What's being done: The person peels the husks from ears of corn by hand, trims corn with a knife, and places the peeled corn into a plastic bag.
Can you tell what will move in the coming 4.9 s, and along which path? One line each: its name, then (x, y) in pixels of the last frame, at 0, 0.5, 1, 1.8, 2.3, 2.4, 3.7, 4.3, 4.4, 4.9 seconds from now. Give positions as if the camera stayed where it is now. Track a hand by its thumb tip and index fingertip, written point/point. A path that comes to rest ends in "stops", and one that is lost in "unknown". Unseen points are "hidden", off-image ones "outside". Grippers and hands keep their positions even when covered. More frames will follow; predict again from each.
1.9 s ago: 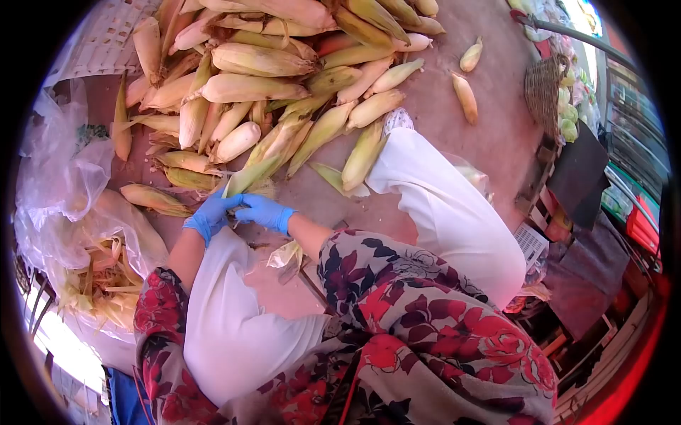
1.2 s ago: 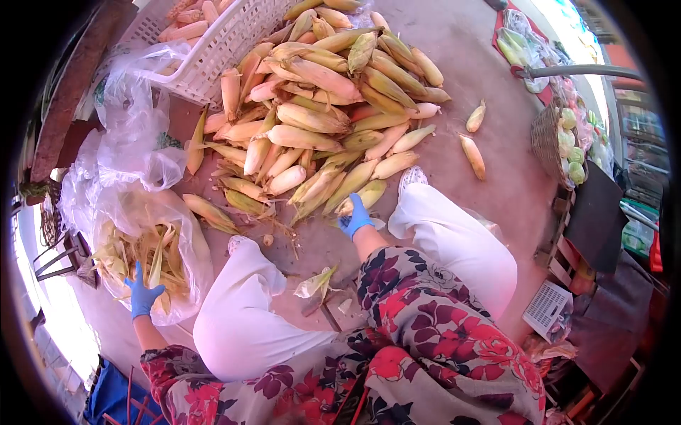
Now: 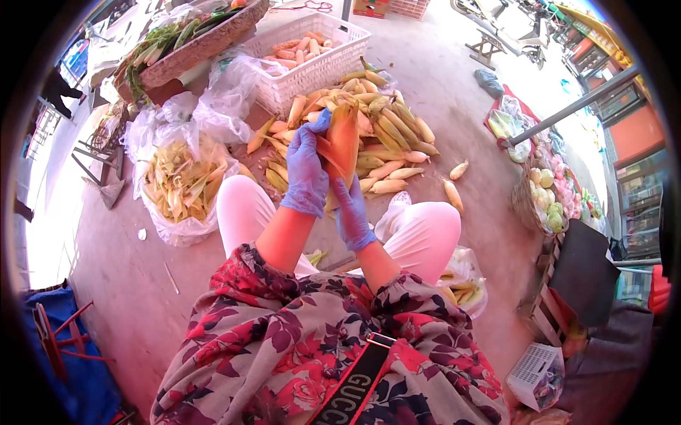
ear of corn with yellowish husk and brown tip: (342, 147) (358, 167) (370, 166) (338, 160) (293, 171) (300, 177) (217, 150) (273, 161) (279, 160) (341, 148)
left hand: (309, 127)/(321, 117) (347, 132)/(350, 125) (342, 136)/(351, 139) (307, 198)/(317, 200) (312, 197)/(293, 174) (313, 204)/(294, 182) (176, 127)/(222, 111) (234, 122)/(270, 107) (249, 121)/(271, 110) (278, 128)/(293, 138)
right hand: (333, 181)/(337, 163) (339, 190)/(362, 179) (362, 173)/(380, 167) (364, 114)/(345, 121) (308, 132)/(286, 129) (317, 138)/(295, 135) (280, 180)/(286, 169) (301, 202)/(288, 177) (305, 202)/(290, 182) (343, 148)/(333, 138)

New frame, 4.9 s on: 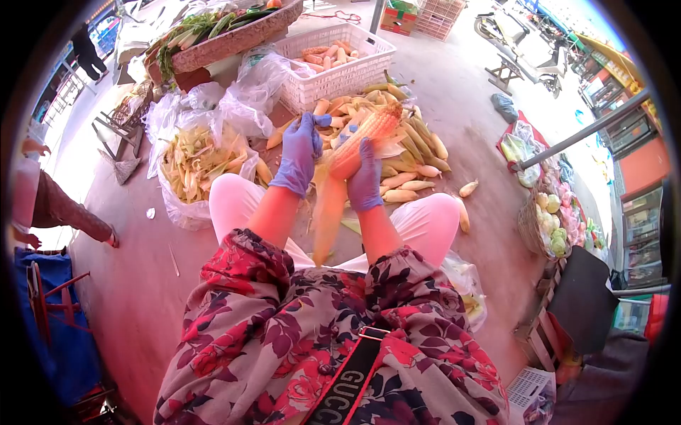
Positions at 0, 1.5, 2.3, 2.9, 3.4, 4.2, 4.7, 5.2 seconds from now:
ear of corn with yellowish husk and brown tip: (365, 140) (312, 152) (302, 149) (301, 127) (298, 125) (316, 136) (320, 206) (284, 152)
bunch of pale corn husks: hidden hidden hidden hidden hidden hidden (408, 258) (230, 72)
left hand: (311, 113)/(323, 123) (293, 126)/(319, 129) (278, 125)/(305, 122) (270, 106)/(297, 100) (264, 98)/(306, 95) (329, 146)/(321, 123) (320, 224)/(337, 209) (293, 173)/(280, 149)
right hand: (367, 140)/(358, 132) (317, 140)/(328, 124) (337, 148)/(337, 151) (324, 136)/(334, 132) (334, 134)/(352, 100) (310, 189)/(311, 173) (324, 229)/(317, 220) (225, 44)/(244, 29)

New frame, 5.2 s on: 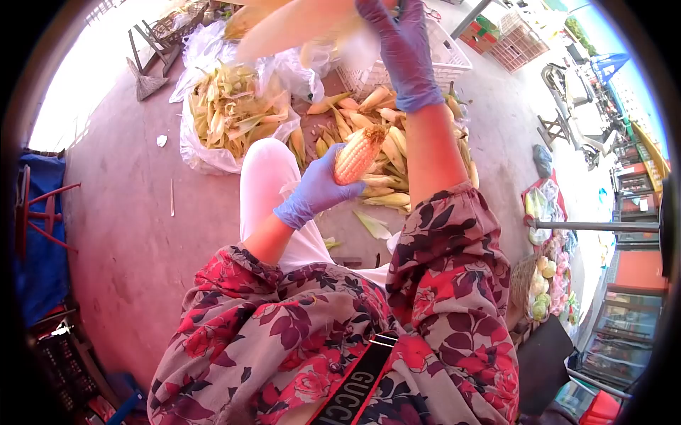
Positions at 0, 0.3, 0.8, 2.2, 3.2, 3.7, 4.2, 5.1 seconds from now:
ear of corn with yellowish husk and brown tip: (358, 155) (336, 148) (339, 167) (374, 213) hidden hidden hidden hidden
ear of corn with pale husk: (394, 149) (394, 149) (394, 149) (394, 149) (385, 155) (390, 149) (410, 166) (428, 170)
bunch of pale corn husks: (303, 23) (209, 109) stops
left hand: (361, 184)/(353, 149) (334, 161)/(329, 131) (345, 174)/(354, 153) (340, 125)/(339, 119) (367, 112)/(368, 106) (407, 131)/(404, 124) (388, 140)/(414, 142) (435, 216)/(420, 181)
right hand: (363, 5)/outside (357, 121)/(363, 140) (371, 150)/(372, 159) (370, 202)/(366, 209) (399, 148)/(392, 151) (397, 145)/(405, 139) (434, 182)/(429, 166) (469, 171)/(459, 158)

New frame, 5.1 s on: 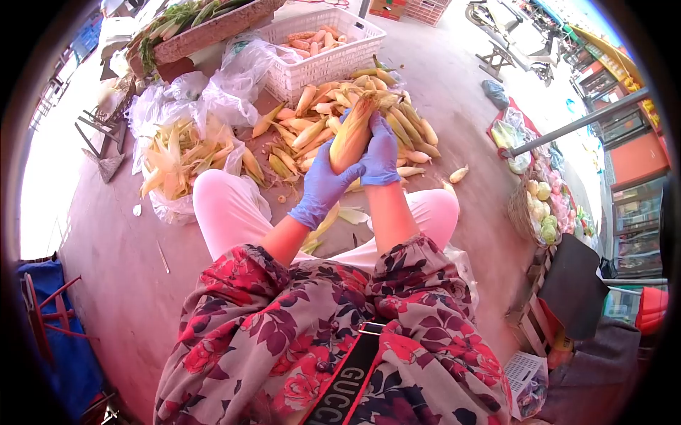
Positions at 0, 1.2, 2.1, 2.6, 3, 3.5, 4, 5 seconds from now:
ear of corn with pale husk: (352, 134) (333, 155) (322, 148) (282, 137) (280, 138) (297, 165) (228, 136) (316, 147)
left hand: (360, 166)/(336, 143) (335, 182)/(323, 154) (334, 149)/(336, 130) (265, 112)/(288, 115) (264, 114)/(290, 107) (288, 123)/(311, 124) (200, 123)/(207, 119) (266, 138)/(278, 143)
right hand: (375, 112)/(360, 106) (352, 124)/(346, 118) (379, 116)/(355, 112) (339, 194)/(348, 203) (351, 171)/(352, 172) (304, 193)/(307, 179) (385, 171)/(382, 172) (340, 120)/(327, 126)

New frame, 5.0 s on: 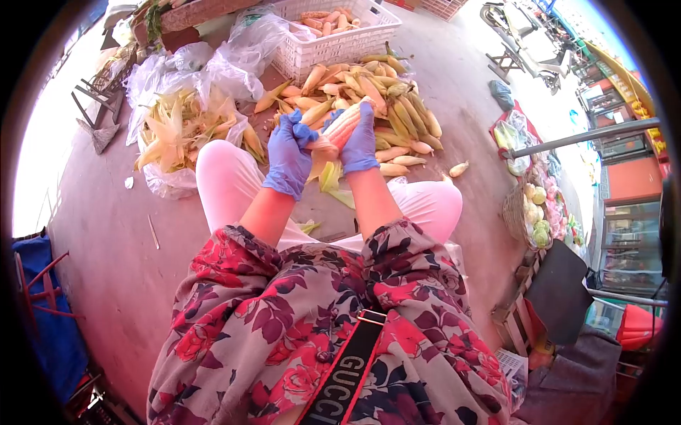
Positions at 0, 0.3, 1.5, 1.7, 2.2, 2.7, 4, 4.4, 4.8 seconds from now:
ear of corn with pale husk: (340, 129) (361, 128) (385, 155) (350, 118) hidden hidden hidden hidden hidden
bunch of yellow-green corn husks: (322, 161) (316, 156) (292, 134) (209, 114) (157, 130) (231, 124) hidden (231, 124) (231, 124)
yellowish unhusked ear of corn: hidden hidden hidden hidden hidden hidden hidden (372, 105) (347, 137)
cream unhusked ear of corn: hidden hidden hidden hidden hidden hidden hidden (377, 94) (362, 134)
left hand: (283, 113)/(296, 120) (348, 147)/(327, 103) (323, 117)/(336, 101) (236, 79)/(237, 55) (182, 96)/(164, 88) (250, 90)/(253, 74) (382, 82)/(394, 67) (370, 111)/(375, 96) (345, 144)/(348, 129)
right hand: (363, 104)/(347, 108) (388, 103)/(360, 105) (388, 135)/(375, 145) (351, 98)/(348, 104) (313, 130)/(309, 135) (354, 154)/(355, 159) (391, 79)/(393, 69) (382, 98)/(386, 95) (373, 134)/(375, 127)

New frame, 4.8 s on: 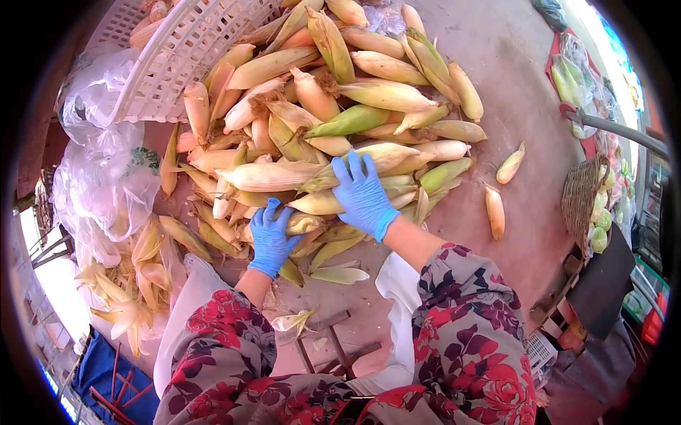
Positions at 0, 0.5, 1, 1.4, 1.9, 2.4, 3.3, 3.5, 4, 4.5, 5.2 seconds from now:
green ear of corn: (349, 121) (342, 123) outside outside outside outside outside outside outside (476, 356) (484, 364)
clear plastic bag of corn: hidden hidden hidden hidden hidden hidden hidden (469, 341) (469, 341) (469, 341) (479, 364)
green husk leaf: hidden hidden hidden outside outside outside (167, 419) hidden hidden hidden hidden
left hand: (301, 236)/(293, 209) (297, 234)/(293, 208) outside/(259, 383) outside outside outside (182, 421)/(189, 410) outside/(228, 413) outside outside outside
right hand: (342, 211)/(344, 191) (337, 139)/(333, 114) outside/(230, 379) outside outside unknown

